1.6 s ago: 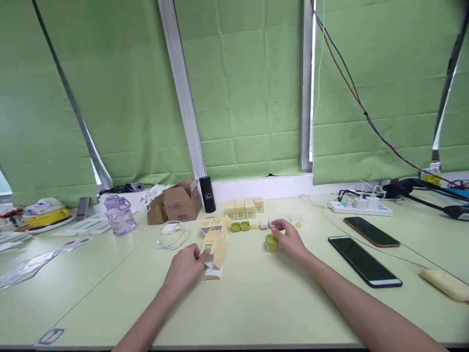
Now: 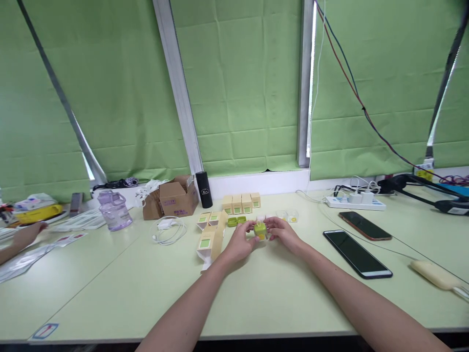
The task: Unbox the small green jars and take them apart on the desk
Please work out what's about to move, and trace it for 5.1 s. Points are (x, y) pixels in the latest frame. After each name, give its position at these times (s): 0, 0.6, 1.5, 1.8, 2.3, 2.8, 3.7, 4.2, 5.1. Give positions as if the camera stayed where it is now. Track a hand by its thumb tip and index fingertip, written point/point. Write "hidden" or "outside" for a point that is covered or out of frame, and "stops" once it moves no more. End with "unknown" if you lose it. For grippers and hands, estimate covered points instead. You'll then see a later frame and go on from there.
green jar base: (259, 228) (260, 224) (260, 224) (258, 226) (255, 228) (255, 231) (246, 222) stops
clear plastic jar cover with yellow sticker: (262, 236) (262, 230) (264, 227) (263, 228) (260, 229) (261, 231) (270, 217) (296, 223) (296, 223)
left hand: (259, 239)/(257, 224) (255, 227)/(255, 220) (255, 225)/(257, 222) (253, 223)/(253, 222) (251, 224)/(250, 226) (250, 227)/(251, 231) (243, 216)/(240, 223) (244, 217)/(241, 224) (246, 225)/(244, 227)
right hand: (269, 233)/(264, 224) (265, 227)/(266, 220) (266, 224)/(268, 217) (264, 229)/(268, 215) (260, 235)/(263, 218) (259, 238)/(259, 221) (277, 222)/(274, 222) (305, 223)/(299, 222) (277, 225)/(266, 218)

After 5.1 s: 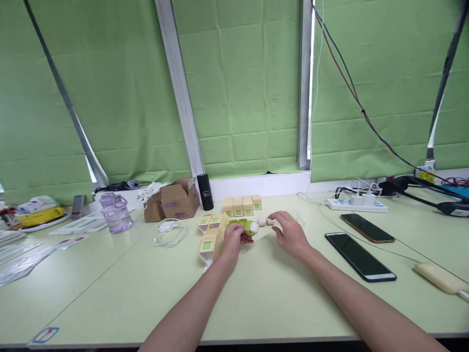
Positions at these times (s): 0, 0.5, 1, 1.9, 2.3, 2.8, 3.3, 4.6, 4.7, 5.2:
green jar base: (248, 228) (252, 233) (259, 225) (260, 227) (259, 228) (261, 227) (258, 229) (258, 229) (256, 228) (252, 223)
small white inner pot: (254, 228) (257, 233) (266, 225) (266, 228) (265, 231) (262, 231) (261, 231) (269, 221) (272, 217) (275, 215)
left hand: (248, 227)/(245, 229) (252, 230)/(249, 233) (247, 224)/(247, 229) (249, 225)/(249, 225) (258, 231)/(259, 225) (259, 230)/(259, 222) (258, 231)/(260, 225) (259, 233)/(257, 222) (256, 232)/(255, 221) (251, 228)/(249, 216)
right hand: (278, 227)/(268, 220) (265, 238)/(252, 227) (264, 229)/(261, 223) (261, 234)/(267, 227) (261, 236)/(266, 227) (262, 234)/(259, 225) (263, 234)/(254, 225) (267, 222)/(266, 219) (273, 215)/(270, 216) (279, 212)/(273, 215)

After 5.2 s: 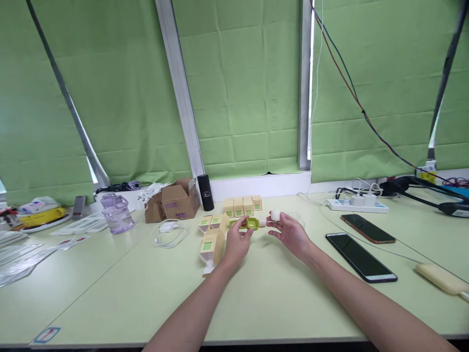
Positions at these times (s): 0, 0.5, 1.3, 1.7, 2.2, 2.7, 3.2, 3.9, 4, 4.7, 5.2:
green jar base: (252, 223) (251, 222) (251, 223) (252, 223) (252, 223) (253, 220) (258, 222) (262, 225) (262, 225) (262, 228) (260, 229)
small white inner pot: (276, 215) (281, 211) (272, 223) (272, 225) (271, 226) hidden hidden hidden hidden hidden hidden
left hand: (252, 229)/(250, 216) (250, 228)/(247, 216) (250, 229)/(248, 216) (251, 229)/(249, 217) (254, 230)/(251, 218) (255, 224)/(250, 218) (256, 223)/(258, 225) (256, 227)/(253, 222) (255, 228)/(254, 222) (255, 230)/(256, 226) (254, 231)/(255, 230)
right hand: (279, 213)/(274, 215) (278, 214)/(278, 207) (279, 226)/(272, 223) (276, 229)/(270, 224) (278, 226)/(270, 222) (257, 232)/(257, 216) (259, 230)/(259, 219) (261, 232)/(262, 222) (260, 232)/(262, 222) (260, 235)/(259, 224) (260, 237)/(257, 224)

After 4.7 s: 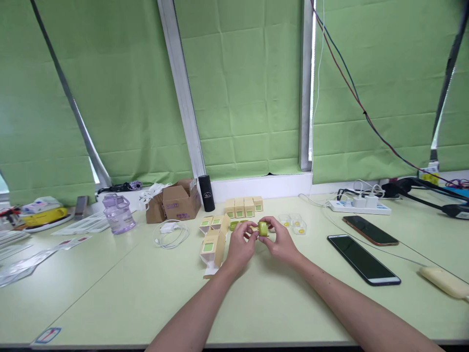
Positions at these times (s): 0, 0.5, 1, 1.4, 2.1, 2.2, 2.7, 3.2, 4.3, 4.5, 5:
right hand: (261, 237)/(260, 225) (261, 238)/(259, 225) (261, 240)/(257, 226) (260, 232)/(256, 222) (266, 236)/(256, 225) (266, 236)/(256, 225) (268, 231)/(260, 232) (270, 229)/(263, 232) (268, 229)/(265, 235) stops

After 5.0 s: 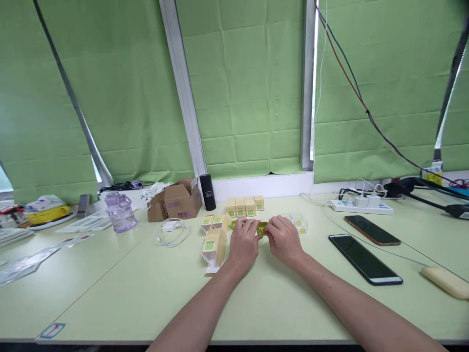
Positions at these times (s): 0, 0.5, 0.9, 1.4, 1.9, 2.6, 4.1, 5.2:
green jar base: (262, 229) (258, 227) (250, 220) (244, 217) (246, 218) (246, 219) (245, 230) (245, 226)
left hand: (258, 234)/(263, 224) (253, 233)/(259, 222) (249, 226)/(246, 216) (245, 221)/(239, 213) (246, 218)/(242, 216) (243, 221)/(243, 223) (237, 239)/(245, 239) (247, 243)/(251, 242)
right hand: (270, 229)/(266, 235) (268, 229)/(265, 235) (269, 229)/(265, 234) (264, 230)/(261, 233) (266, 238)/(262, 239) (267, 248)/(264, 251) stops

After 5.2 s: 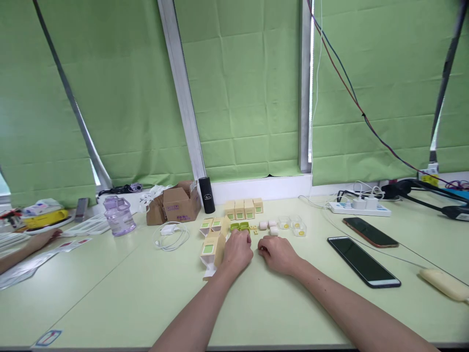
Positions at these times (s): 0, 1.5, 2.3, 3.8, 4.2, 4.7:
closed cream carton with green label: (259, 206) (259, 206) (258, 207) (259, 236) stops
left hand: (246, 247)/(250, 245) (248, 243)/(253, 245) (255, 245)/(259, 244) (245, 244)/(253, 225) (248, 243)/(255, 225) (253, 241)/(255, 226)
right hand: (265, 251)/(262, 254) (267, 208)/(263, 205) (262, 209)/(257, 201) (264, 243)/(262, 225) (266, 247)/(262, 226) (269, 248)/(265, 226)

